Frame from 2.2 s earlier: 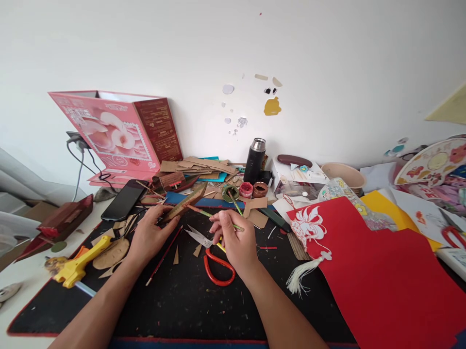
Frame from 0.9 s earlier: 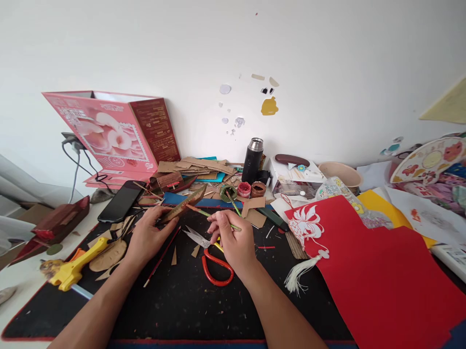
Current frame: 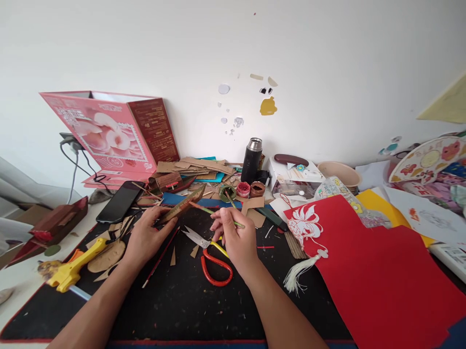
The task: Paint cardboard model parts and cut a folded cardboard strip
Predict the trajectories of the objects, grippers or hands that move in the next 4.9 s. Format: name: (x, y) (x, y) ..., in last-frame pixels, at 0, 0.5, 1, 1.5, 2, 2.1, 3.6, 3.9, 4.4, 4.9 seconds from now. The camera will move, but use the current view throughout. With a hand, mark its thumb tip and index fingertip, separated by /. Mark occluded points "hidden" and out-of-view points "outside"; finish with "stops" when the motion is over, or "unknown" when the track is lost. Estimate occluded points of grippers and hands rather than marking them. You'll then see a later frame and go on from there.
green-handled paintbrush: (216, 214) (221, 212) (224, 209) (224, 211) (223, 210) (220, 213) (225, 210) (231, 208) stops
right hand: (223, 207)/(212, 219) (229, 204)/(216, 216) (232, 201)/(220, 213) (231, 203)/(219, 214) (231, 202)/(219, 213) (228, 203)/(216, 215) (233, 201)/(221, 213) (239, 197)/(226, 208) stops

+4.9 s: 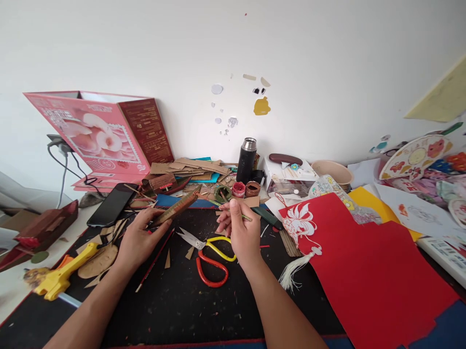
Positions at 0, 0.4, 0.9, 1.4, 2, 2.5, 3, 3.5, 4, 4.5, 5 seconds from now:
green-handled paintbrush: (226, 208) (226, 208) (228, 207) (230, 206) (228, 208) (231, 206) (227, 209) (215, 214) (221, 211) (220, 211) (216, 214)
right hand: (233, 197)/(220, 210) (232, 197)/(220, 210) (235, 196)/(223, 207) (238, 196)/(225, 206) (235, 197)/(222, 208) (238, 196)/(225, 206) (234, 198)/(221, 210) (224, 204)/(211, 218) (228, 202)/(215, 213) (228, 202)/(215, 215) (223, 205)/(211, 218)

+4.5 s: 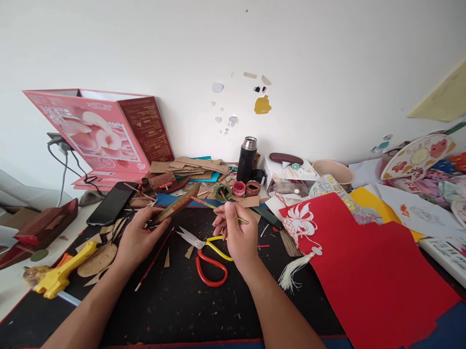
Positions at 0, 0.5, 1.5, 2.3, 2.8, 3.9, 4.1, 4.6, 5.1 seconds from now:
green-handled paintbrush: (220, 210) (216, 213) (214, 213) (207, 218) (220, 211) (203, 220) (200, 223) stops
right hand: (228, 201)/(214, 214) (223, 204)/(211, 218) (220, 207)/(209, 220) (212, 213)/(201, 226) (226, 204)/(214, 214) (207, 217)/(196, 230) (204, 222)/(195, 235) (200, 223)/(191, 236) (205, 216)/(196, 233)

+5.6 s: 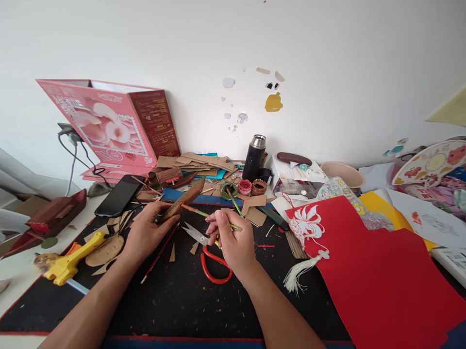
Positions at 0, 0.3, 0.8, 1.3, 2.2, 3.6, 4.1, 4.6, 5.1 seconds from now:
green-handled paintbrush: (211, 217) (211, 217) (211, 216) (209, 218) (210, 220) (215, 215) (203, 225) stops
right hand: (218, 210)/(206, 224) (218, 210)/(206, 224) (218, 210)/(205, 223) (216, 211)/(203, 225) (218, 210)/(205, 226) (221, 210)/(209, 225) (207, 221)/(196, 234) (210, 218)/(199, 233) (210, 217)/(199, 232)

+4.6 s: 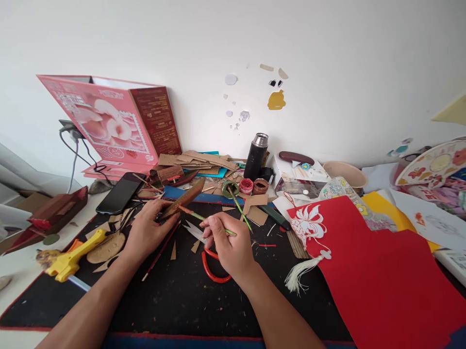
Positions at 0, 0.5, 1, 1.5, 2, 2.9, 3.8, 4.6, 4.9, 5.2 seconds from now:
green-handled paintbrush: (207, 220) (207, 221) (206, 221) (203, 223) (222, 210) (203, 223) stops
right hand: (212, 217)/(201, 231) (212, 216)/(201, 231) (212, 215)/(200, 231) (210, 217)/(199, 231) (227, 205)/(215, 216) (210, 218)/(199, 232) stops

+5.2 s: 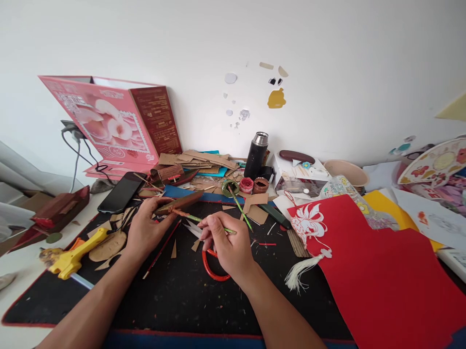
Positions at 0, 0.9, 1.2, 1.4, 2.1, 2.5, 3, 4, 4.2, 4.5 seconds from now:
green-handled paintbrush: (204, 221) (202, 221) (200, 223) (207, 219) (198, 224) (198, 224) (196, 226) (210, 216) (208, 216) (215, 213)
right hand: (212, 214)/(199, 229) (209, 216)/(198, 230) (207, 217)/(196, 231) (212, 213)/(201, 228) (205, 219)/(194, 234) (204, 221)/(192, 234) (202, 222)/(190, 234) (218, 209)/(203, 222) (215, 211)/(202, 225) (222, 207)/(208, 219)

